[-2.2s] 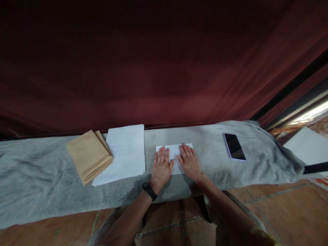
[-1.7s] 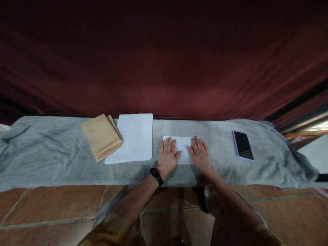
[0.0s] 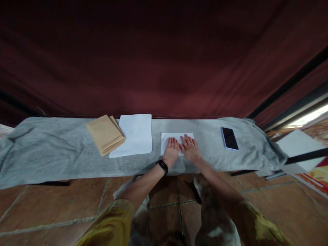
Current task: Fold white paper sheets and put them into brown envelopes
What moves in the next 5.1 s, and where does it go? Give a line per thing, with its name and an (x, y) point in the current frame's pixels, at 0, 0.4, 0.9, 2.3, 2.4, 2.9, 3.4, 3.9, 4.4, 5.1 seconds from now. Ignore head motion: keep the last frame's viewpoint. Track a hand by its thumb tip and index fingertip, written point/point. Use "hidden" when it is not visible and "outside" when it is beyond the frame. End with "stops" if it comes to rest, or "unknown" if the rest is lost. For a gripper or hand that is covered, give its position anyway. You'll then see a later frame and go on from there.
left hand: (177, 150)/(178, 141) (176, 148)/(177, 141) (176, 141)/(176, 134) (177, 146)/(179, 136) (177, 145)/(178, 136) (174, 144)/(172, 135) (173, 144)/(169, 135) (173, 144)/(167, 135) (176, 147)/(177, 137) (174, 146)/(174, 137)
right hand: (182, 145)/(182, 138) (183, 144)/(186, 137) (178, 141)/(178, 136) (177, 143)/(177, 136) (178, 143)/(178, 136) (182, 143)/(184, 135) (187, 143)/(191, 135) (188, 143)/(194, 135) (178, 144)/(178, 136) (181, 144)/(182, 136)

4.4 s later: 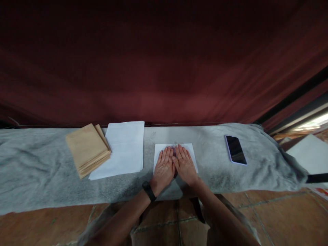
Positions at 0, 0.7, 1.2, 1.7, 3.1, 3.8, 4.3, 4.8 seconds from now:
left hand: (172, 162)/(173, 150) (170, 162)/(169, 150) (164, 160)/(162, 149) (172, 160)/(171, 148) (173, 159)/(172, 149) (165, 157)/(161, 147) (177, 163)/(175, 151) (177, 164)/(177, 153)
right hand: (174, 159)/(175, 149) (178, 159)/(179, 148) (184, 158)/(186, 148) (179, 158)/(181, 148) (177, 159)/(178, 150) (182, 159)/(184, 149) (183, 158)/(184, 148) (178, 160)/(174, 151)

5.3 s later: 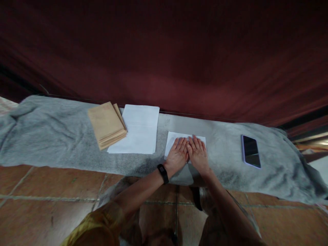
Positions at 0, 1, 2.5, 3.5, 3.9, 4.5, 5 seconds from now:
left hand: (189, 154)/(189, 144) (185, 151)/(182, 139) (187, 152)/(187, 141) (182, 147)/(181, 136) (179, 147)/(177, 137) (185, 148)/(185, 137) (179, 144)/(177, 134)
right hand: (189, 149)/(188, 140) (195, 148)/(197, 139) (190, 149)/(192, 139) (191, 148)/(194, 138) (195, 149)/(197, 140) (189, 148)/(189, 139) (192, 147)/(195, 138)

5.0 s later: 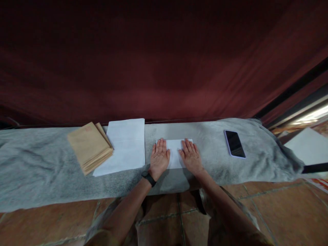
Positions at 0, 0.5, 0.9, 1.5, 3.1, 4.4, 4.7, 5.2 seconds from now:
left hand: (168, 151)/(165, 141) (167, 146)/(166, 140) (165, 149)/(167, 142) (167, 151)/(170, 141) (163, 150)/(161, 149) (165, 154)/(165, 159) (166, 156)/(164, 155) (187, 170)/(187, 157)
right hand: (181, 151)/(183, 142) (191, 150)/(194, 142) (191, 151)/(194, 146) (193, 146)/(192, 147) (194, 152)/(184, 142) (190, 153)/(192, 158) (190, 153)/(192, 157) (190, 152)/(191, 147)

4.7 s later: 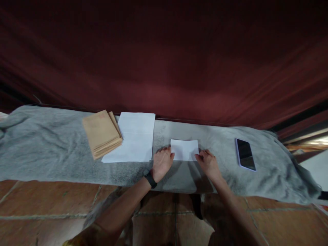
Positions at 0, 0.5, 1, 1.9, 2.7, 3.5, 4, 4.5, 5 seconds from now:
left hand: (173, 154)/(171, 153) (193, 172)/(194, 159) (191, 173)/(193, 161) (188, 160)/(187, 148) (191, 161)/(191, 150) (183, 154)/(180, 143) (183, 155)/(180, 143) (180, 155)/(183, 144) (182, 154)/(178, 143)
right hand: (197, 156)/(199, 160) (198, 155)/(199, 150) (186, 157)/(185, 146) (190, 157)/(193, 146) (195, 156)/(195, 146) (187, 151)/(188, 142) (192, 148)/(191, 141) (183, 154)/(183, 144) (189, 154)/(192, 145)

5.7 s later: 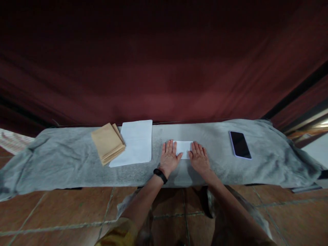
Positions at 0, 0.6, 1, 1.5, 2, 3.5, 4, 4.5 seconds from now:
right hand: (190, 152)/(192, 144) (179, 154)/(178, 147) (183, 155)/(184, 146) (188, 155)/(190, 144) (192, 154)/(193, 145) (184, 152)/(185, 142) (185, 152)/(186, 143) (192, 150)/(193, 144)

